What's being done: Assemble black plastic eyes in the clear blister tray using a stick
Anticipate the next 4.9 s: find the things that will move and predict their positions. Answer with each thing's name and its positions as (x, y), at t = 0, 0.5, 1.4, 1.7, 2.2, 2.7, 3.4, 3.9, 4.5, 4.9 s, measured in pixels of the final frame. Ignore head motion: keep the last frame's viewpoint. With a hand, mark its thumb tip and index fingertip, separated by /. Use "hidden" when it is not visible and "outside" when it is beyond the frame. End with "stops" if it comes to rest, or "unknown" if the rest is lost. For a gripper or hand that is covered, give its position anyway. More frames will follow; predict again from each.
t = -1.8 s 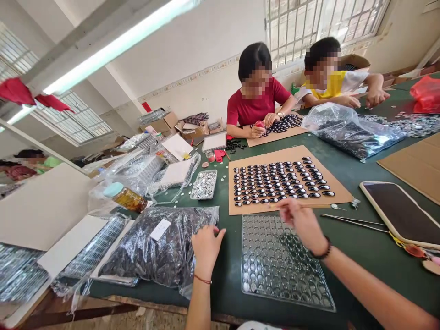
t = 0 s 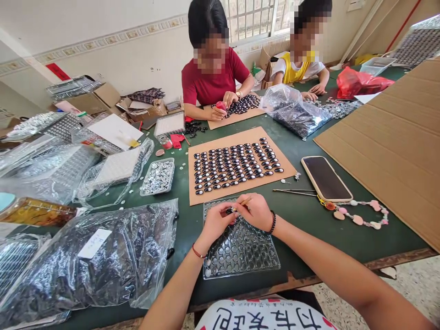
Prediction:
thin wooden stick: (242, 204) (242, 204) (242, 205) (242, 201) (243, 195) (262, 191) (244, 215) (222, 259) (236, 219) (236, 212)
black oval plastic eye: (229, 211) (230, 210) (230, 208) (223, 197) (212, 179) hidden hidden hidden hidden hidden
black oval plastic eye: hidden hidden hidden hidden hidden hidden (198, 179) (205, 195) (214, 217) (215, 213)
left hand: (238, 213)/(238, 208) (238, 213)/(238, 208) (237, 213)/(238, 208) (233, 207)/(236, 207) (226, 178)/(225, 177) (253, 135)/(251, 135) (207, 175)/(209, 173) (192, 200)/(195, 196) (214, 215)/(219, 207) (215, 216)/(216, 208)
right hand: (234, 205)/(238, 211) (234, 206)/(237, 211) (233, 206)/(235, 210) (231, 213)/(233, 217) (243, 183)/(239, 194) (257, 188)/(255, 199) (236, 217)/(235, 224) (214, 270)/(211, 270) (230, 221)/(226, 221) (231, 216)/(227, 216)

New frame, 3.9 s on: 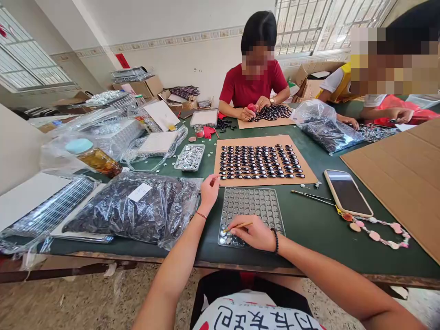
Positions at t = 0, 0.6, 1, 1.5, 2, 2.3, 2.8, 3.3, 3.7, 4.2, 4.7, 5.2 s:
thin wooden stick: (240, 225) (258, 196) (260, 190) (271, 186) (259, 189) (260, 188) (264, 188) (266, 187) (263, 189) (273, 178) (275, 180) (264, 192)
black oval plastic eye: (232, 175) (236, 194) (237, 191) hidden hidden hidden (203, 189) (215, 185) (224, 180) (237, 175) (239, 185) (242, 194)
small white disc: hidden (241, 194) (243, 190) hidden hidden hidden hidden hidden hidden hidden (257, 180) (248, 193)
left hand: (219, 177)/(221, 176) (238, 192)/(241, 188) (238, 193)/(239, 189) (207, 161)/(204, 155) (247, 189)/(246, 193) (245, 189)/(243, 195) (207, 190)/(206, 189) (196, 189)/(192, 186) (196, 188)/(193, 189) (235, 175)/(232, 179) (248, 189)/(244, 192) (251, 198)/(250, 192)
right hand: (232, 230)/(228, 232) (253, 196)/(249, 196) (257, 191)/(250, 192) (269, 183)/(262, 188) (258, 190)/(252, 194) (257, 189)/(252, 194) (263, 188)/(255, 191) (264, 188)/(256, 190) (262, 189)/(254, 191) (274, 178)/(265, 182) (273, 179)/(266, 186) (263, 191)/(258, 195)

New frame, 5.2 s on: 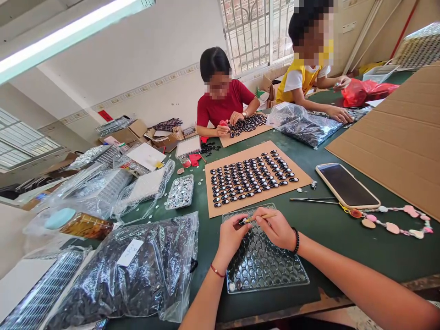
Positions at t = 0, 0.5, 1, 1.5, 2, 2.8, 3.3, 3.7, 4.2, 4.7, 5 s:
thin wooden stick: (260, 217) (259, 218) (254, 211) (263, 200) (268, 192) (247, 265) (251, 266) (258, 221) (262, 224) (255, 226) (256, 226)
black oval plastic eye: hidden hidden hidden hidden hidden hidden (222, 219) (238, 236) (239, 228) stops
small white disc: hidden hidden hidden hidden hidden hidden hidden (247, 236) (243, 230) (239, 225) (240, 224)
left hand: (251, 225)/(249, 217) (251, 225)/(249, 217) (244, 217)/(245, 217) (245, 158)/(244, 158) (255, 146)/(253, 148) (222, 215)/(225, 212) (226, 215)/(229, 214) (250, 241)/(251, 235) (242, 222)/(243, 220) (237, 223)/(238, 213) (237, 224)/(240, 222)
right hand: (258, 218)/(255, 223) (256, 219)/(253, 224) (259, 201)/(256, 209) (270, 188)/(262, 198) (276, 180)/(268, 189) (242, 268)/(244, 279) (247, 267)/(248, 278) (253, 218)/(254, 225) (257, 225)/(253, 230) (252, 227)/(249, 231) (250, 227)/(248, 230)

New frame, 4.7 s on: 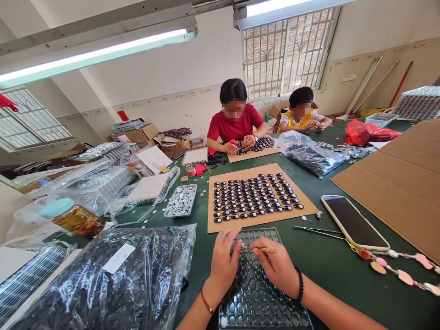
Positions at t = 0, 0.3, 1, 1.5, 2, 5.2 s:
thin wooden stick: (260, 248) (260, 249) (260, 243) (267, 236) (281, 230) (268, 236)
left hand: (240, 242)/(242, 231) (239, 243)/(242, 242) (238, 238)/(240, 247) (249, 246)/(246, 239) (199, 239)/(199, 231) unknown
right hand: (256, 250)/(252, 253) (255, 249)/(251, 252) (255, 244)/(253, 248) (265, 234)/(262, 239) (275, 230)/(270, 232) (266, 235)/(262, 244)

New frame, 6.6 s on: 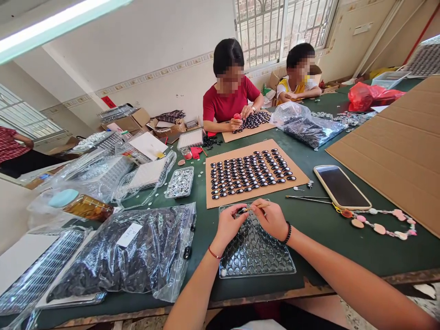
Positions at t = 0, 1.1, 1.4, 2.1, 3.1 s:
thin wooden stick: (258, 206) (252, 197) (250, 154) (249, 149) (247, 202)
black oval plastic eye: hidden (235, 203) (230, 208) (225, 202) (220, 208)
left hand: (248, 212)/(247, 205) (241, 204)/(239, 202) (234, 211)/(229, 203) (224, 203)/(224, 198) (223, 198)/(225, 201)
right hand: (253, 206)/(252, 210) (249, 208)/(247, 206) (251, 164)/(249, 163) (247, 153)/(248, 157) (245, 204)/(244, 206)

